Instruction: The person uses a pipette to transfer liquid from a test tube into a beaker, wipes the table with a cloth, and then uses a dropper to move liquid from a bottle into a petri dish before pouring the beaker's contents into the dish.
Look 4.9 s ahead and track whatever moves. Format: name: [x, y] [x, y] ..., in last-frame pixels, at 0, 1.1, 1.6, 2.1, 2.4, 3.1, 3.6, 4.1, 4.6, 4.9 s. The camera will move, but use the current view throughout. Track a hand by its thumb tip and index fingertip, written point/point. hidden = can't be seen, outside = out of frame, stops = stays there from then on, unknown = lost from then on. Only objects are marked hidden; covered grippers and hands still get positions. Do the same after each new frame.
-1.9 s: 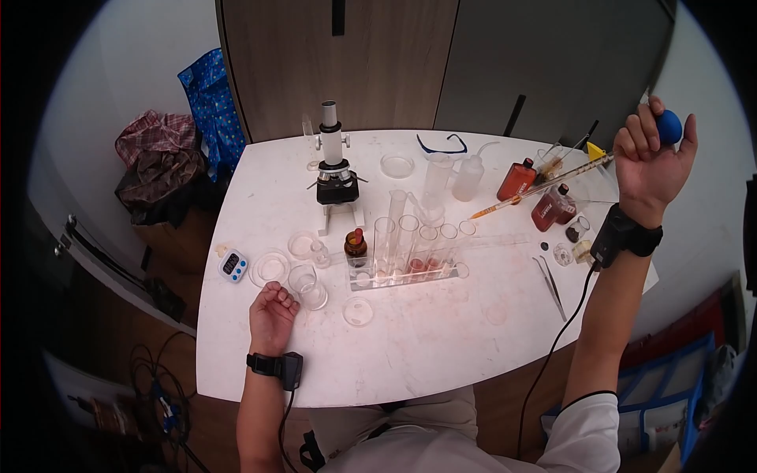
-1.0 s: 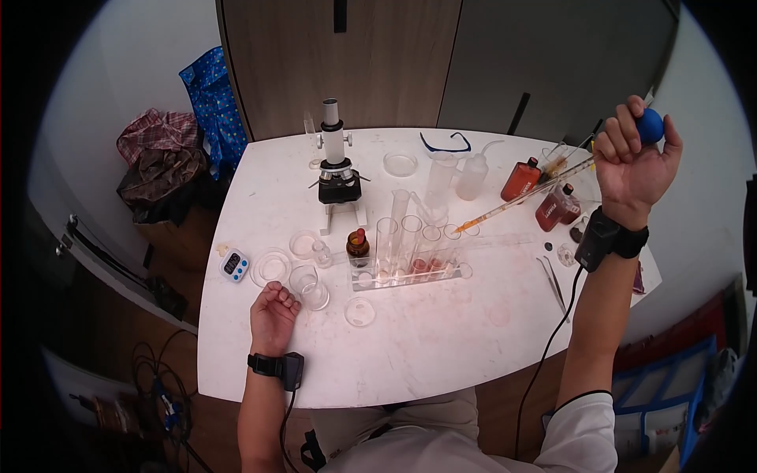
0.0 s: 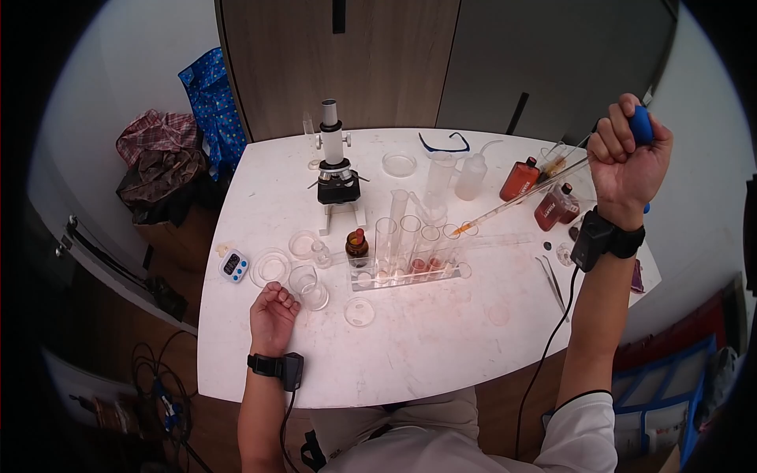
graduated glass pipette with blue bulb: [549, 182] [546, 181] [544, 180] [543, 179] [544, 178] [549, 173] [559, 172] [528, 181] [514, 185] [512, 188]
right hand: [651, 114]/[631, 114] [639, 111]/[623, 106] [653, 115]/[623, 109] [643, 113]/[617, 105] [650, 110]/[620, 104] [668, 95]/[636, 90] [671, 110]/[641, 99] [596, 112]/[570, 114] [554, 122]/[536, 121] [543, 126]/[528, 122]

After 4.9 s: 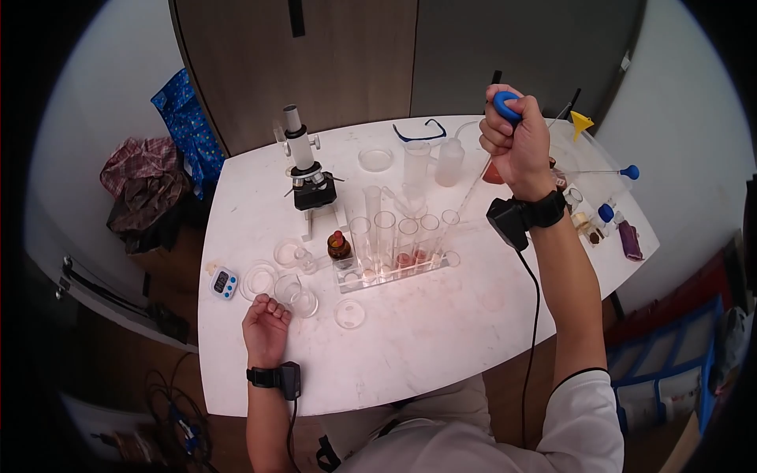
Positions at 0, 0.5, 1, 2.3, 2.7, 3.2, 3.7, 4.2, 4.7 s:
graduated glass pipette with blue bulb: [484, 170] [472, 176] [476, 176] [474, 176] [482, 175] [480, 175] [475, 175] [473, 175] [492, 147]
right hand: [509, 101]/[492, 98] [489, 104]/[473, 107] [499, 112]/[483, 112] [491, 108]/[475, 111] [506, 111]/[491, 111] [501, 106]/[486, 110] [492, 104]/[475, 109] [492, 99]/[471, 111] [550, 42]/[510, 59]

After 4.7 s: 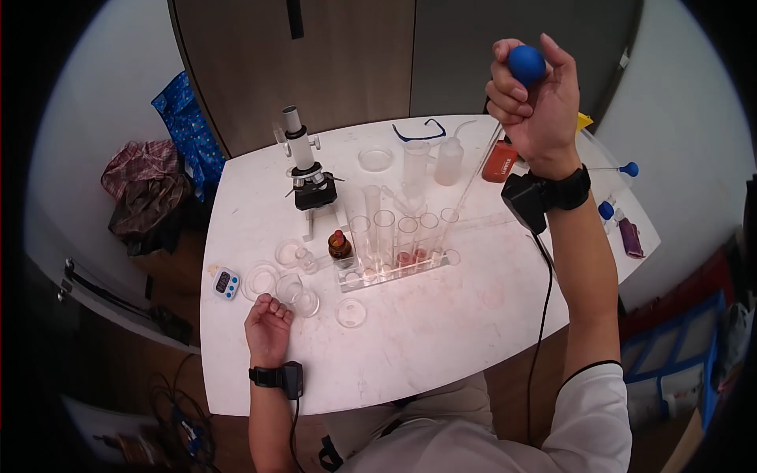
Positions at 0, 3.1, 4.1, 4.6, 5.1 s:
graduated glass pipette with blue bulb: [490, 144] [449, 142] [415, 180] [411, 183] [407, 184]
right hand: [545, 40]/[505, 58] [501, 16]/[467, 17] [422, 114]/[403, 117] [417, 120]/[396, 122] [412, 120]/[389, 122]

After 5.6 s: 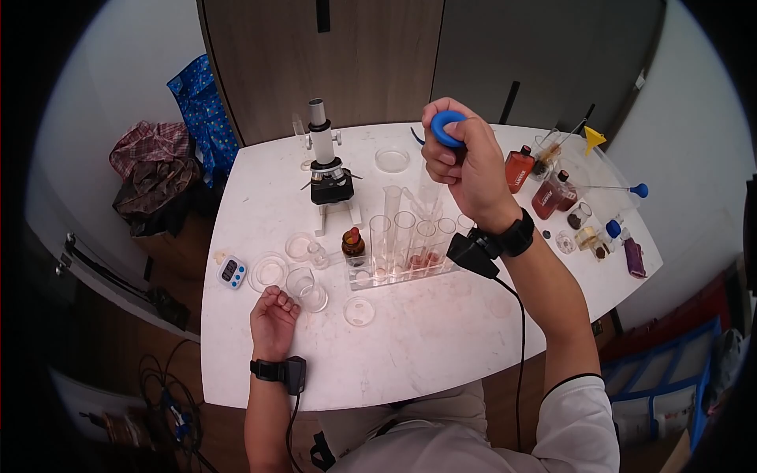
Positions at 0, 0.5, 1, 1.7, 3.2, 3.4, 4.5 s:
graduated glass pipette with blue bulb: [439, 188] [438, 189] [441, 188] [441, 190] [442, 190] [440, 191] [506, 148]
right hand: [449, 124]/[431, 127] [450, 125]/[429, 127] [453, 125]/[430, 127] [454, 124]/[431, 128] [458, 120]/[432, 132] [454, 117]/[430, 131] [598, 54]/[556, 52]

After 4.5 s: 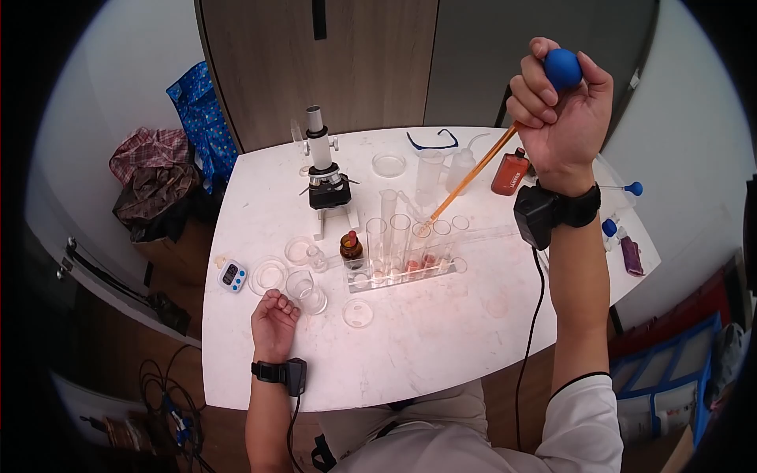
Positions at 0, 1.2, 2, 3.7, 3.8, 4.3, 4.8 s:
graduated glass pipette with blue bulb: [494, 150] [566, 216] [556, 215] [548, 219] stops
right hand: [582, 56]/[540, 56] [680, 214]/[671, 201] [665, 207]/[654, 195] [657, 209]/[652, 195] stops

